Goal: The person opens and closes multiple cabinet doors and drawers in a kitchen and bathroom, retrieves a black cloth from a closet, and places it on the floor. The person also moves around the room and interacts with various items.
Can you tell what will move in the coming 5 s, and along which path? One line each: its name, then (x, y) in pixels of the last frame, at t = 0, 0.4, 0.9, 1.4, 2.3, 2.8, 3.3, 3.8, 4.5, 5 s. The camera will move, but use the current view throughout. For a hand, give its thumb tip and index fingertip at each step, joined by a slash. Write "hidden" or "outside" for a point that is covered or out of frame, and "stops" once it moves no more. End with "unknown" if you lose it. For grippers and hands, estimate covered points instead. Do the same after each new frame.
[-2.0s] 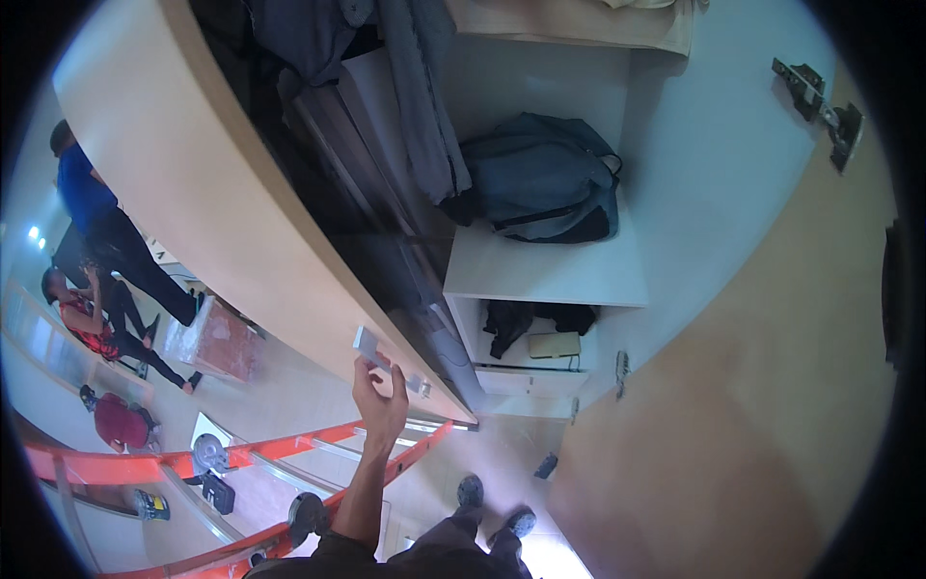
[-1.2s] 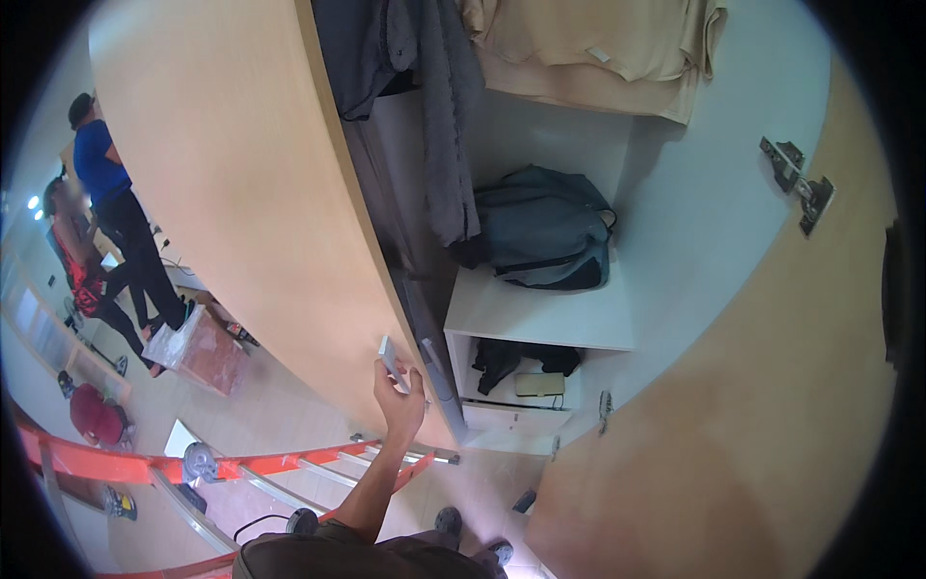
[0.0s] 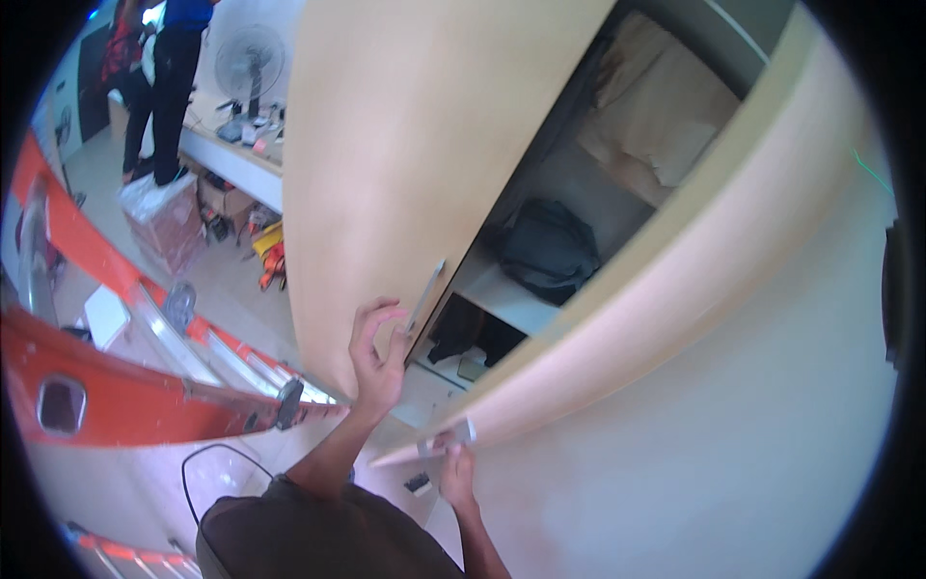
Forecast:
light wood wardrobe door: (680, 289) (602, 269) (568, 285) (541, 314) (528, 328) (495, 308) (495, 308) (495, 308) hidden hidden
orange folding ladder: (181, 355) (181, 355) (181, 355) (206, 384) (230, 378) stops
left hand: (400, 332)/(402, 314) (403, 389)/(404, 371) (416, 415)/(420, 396) (315, 410)/(315, 396) (350, 450)/(348, 445) (339, 541)/(334, 543) outside outside (162, 517)/(162, 519) (136, 489)/(136, 495)
right hand: (455, 445)/(440, 444) (448, 355)/(433, 367) (452, 331)/(437, 340) (451, 327)/(438, 338) (457, 304)/(449, 311) (445, 321)/(446, 314) (333, 474)/(333, 471) (269, 512)/(268, 511) (174, 386)/(177, 386) (161, 353)/(164, 352)

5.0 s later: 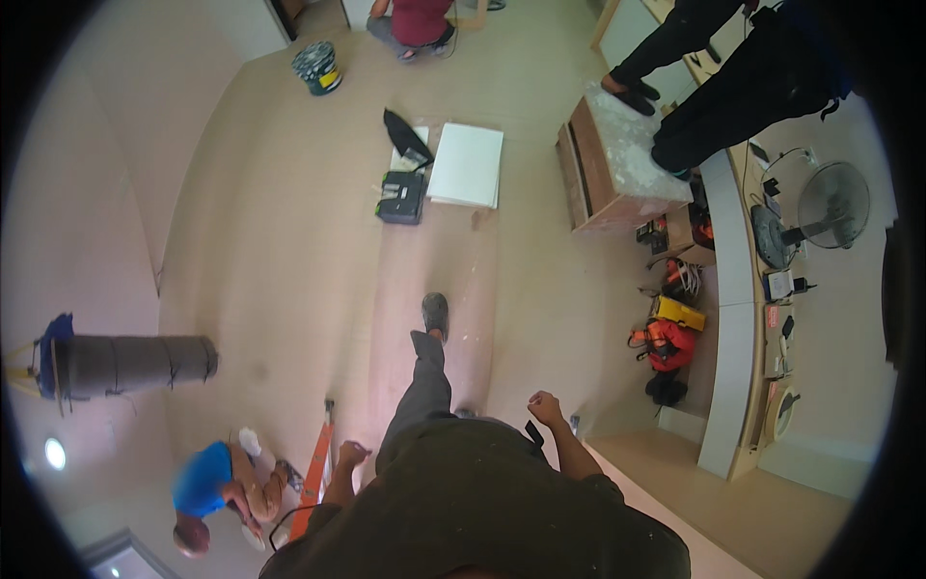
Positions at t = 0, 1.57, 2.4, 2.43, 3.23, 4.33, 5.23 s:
left hand: (368, 449)/(362, 450) (470, 72)/(464, 73) (509, 3)/(508, 5) (506, 0)/(505, 2) outside outside outside
right hand: (529, 405)/(531, 402) (569, 61)/(569, 65) (584, 65)/(587, 67) (589, 65)/(592, 67) outside outside outside

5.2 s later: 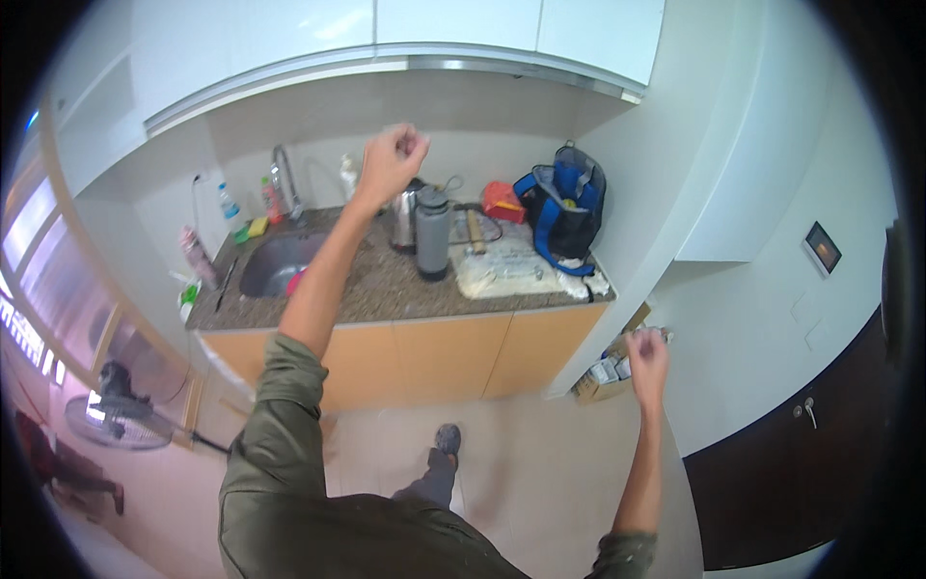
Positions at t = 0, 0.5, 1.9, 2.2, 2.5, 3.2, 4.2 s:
white cabinet door with metal edge pull: (457, 25) (457, 23) (474, 12) (470, 3) outside stops
narrow white cabinet door with metal edge pull: (600, 36) (600, 36) (609, 21) (594, 34) (618, 25) stops
white cabinet door with metal edge pull: (181, 58) (181, 58) (181, 58) (181, 58) (181, 58) (188, 78) (121, 115)
white cabinet door with metal edge pull: (297, 32) (297, 32) (297, 32) (297, 32) (297, 32) (315, 14) outside
left hand: (425, 142)/(416, 146) (507, 77)/(509, 62) (510, 77)/(504, 69) (516, 73)/(517, 65) (392, 89)/(400, 76) (216, 106)/(220, 93) (114, 166)/(126, 152)
right hand: (630, 338)/(637, 351) (563, 91)/(560, 73) (582, 85)/(583, 75) (574, 79)/(571, 69) (534, 72)/(530, 64) (248, 96)/(246, 83) (262, 99)/(256, 92)

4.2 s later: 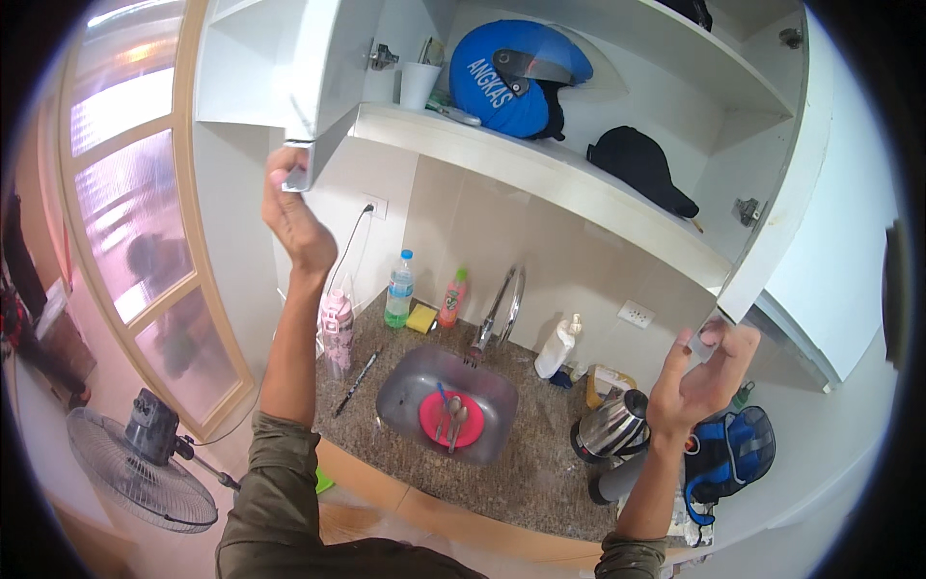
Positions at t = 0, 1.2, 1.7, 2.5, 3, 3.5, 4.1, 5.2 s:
white cabinet door with metal edge pull: (330, 65) (353, 43) (473, 63) (507, 50) (628, 120) hidden hidden hidden
white cabinet door with metal edge pull: (789, 181) (770, 173) (700, 127) (651, 135) (651, 135) (651, 135) hidden hidden
tall plain white cabinet door: (839, 488) (839, 488) (839, 488) (839, 488) (839, 488) (839, 488) (839, 488) (816, 499)
tall plain white cabinet door: hidden hidden hidden hidden (820, 511) (820, 511) (820, 511) (839, 490)
left hand: (270, 177)/(308, 157) (298, 174)/(327, 171) (489, 179)/(481, 169) (525, 182)/(522, 145) (620, 205)/(611, 163) (830, 508)/(832, 505) (768, 544)/(766, 542) (784, 537)/(785, 534)
right hand: (690, 340)/(707, 338) (667, 338)/(689, 323) (588, 234)/(596, 221) (577, 293)/(591, 262) outside outside outside (786, 530)/(784, 527)

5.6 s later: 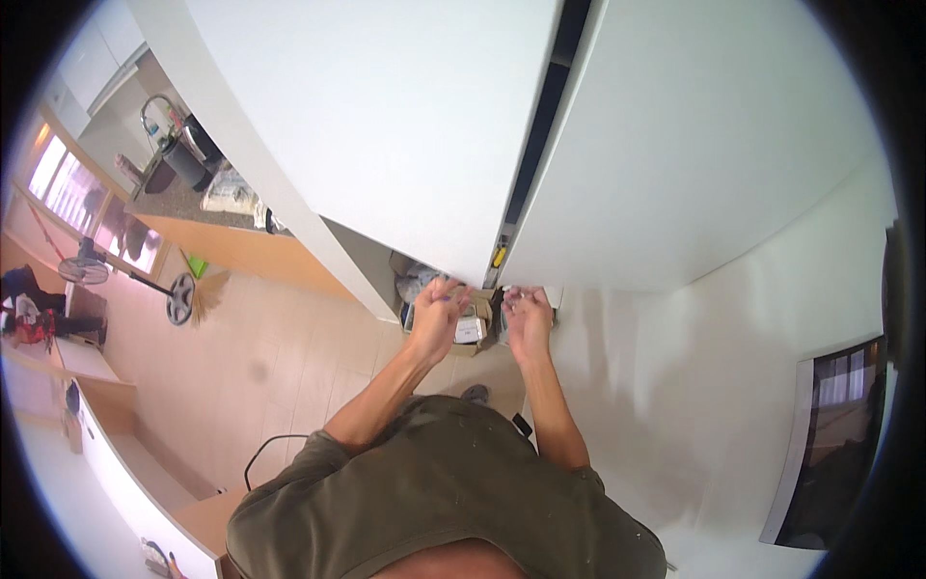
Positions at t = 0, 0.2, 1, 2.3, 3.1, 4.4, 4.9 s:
tall plain white cabinet door: (391, 123) (367, 116) (186, 206) (190, 196) (175, 164) (443, 62) (443, 62)
tall plain white cabinet door: (694, 145) (704, 150) (762, 311) (735, 363) (750, 323) (641, 174) hidden
left hand: (459, 312)/(441, 299) (430, 346)/(413, 334) (354, 357)/(355, 354) (355, 358)/(359, 353) (368, 351)/(371, 349) (413, 303)/(400, 298) (105, 422)/(107, 409)
right hand: (516, 301)/(525, 293) (518, 325)/(526, 315) (582, 381)/(578, 377) (583, 403)/(577, 396) (556, 387)/(567, 373) (534, 310)/(542, 297) (361, 329)/(373, 328)

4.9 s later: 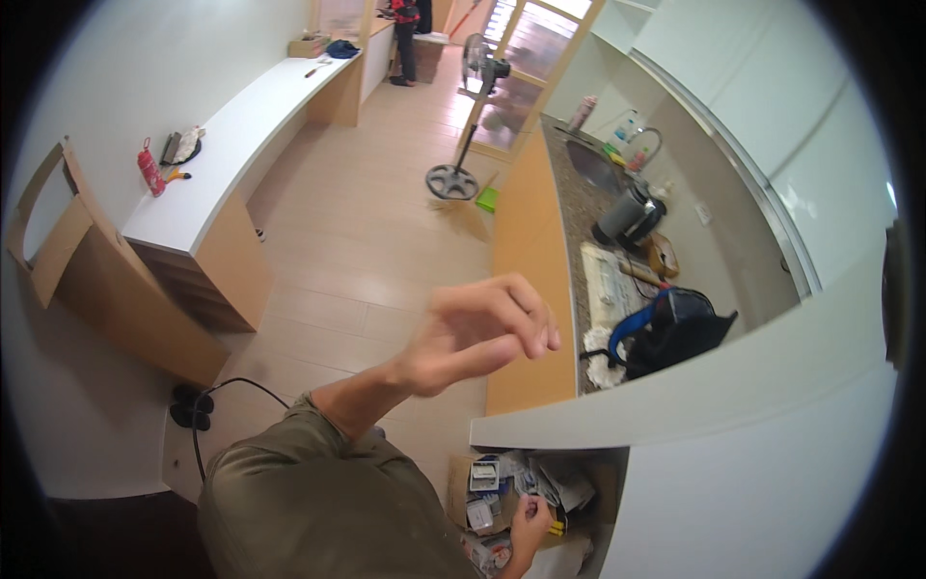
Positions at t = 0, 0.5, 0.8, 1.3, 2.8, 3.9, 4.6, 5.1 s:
left hand: (502, 360)/(522, 364) (241, 146)/(247, 140) (341, 75)/(336, 70) unknown
right hand: (524, 496)/(524, 504) (455, 394)/(464, 397) (472, 335)/(478, 341) (458, 217)/(464, 223) (426, 96)/(428, 100) (391, 36)/(387, 33) (412, 39)/(406, 36) (423, 44)/(419, 45)

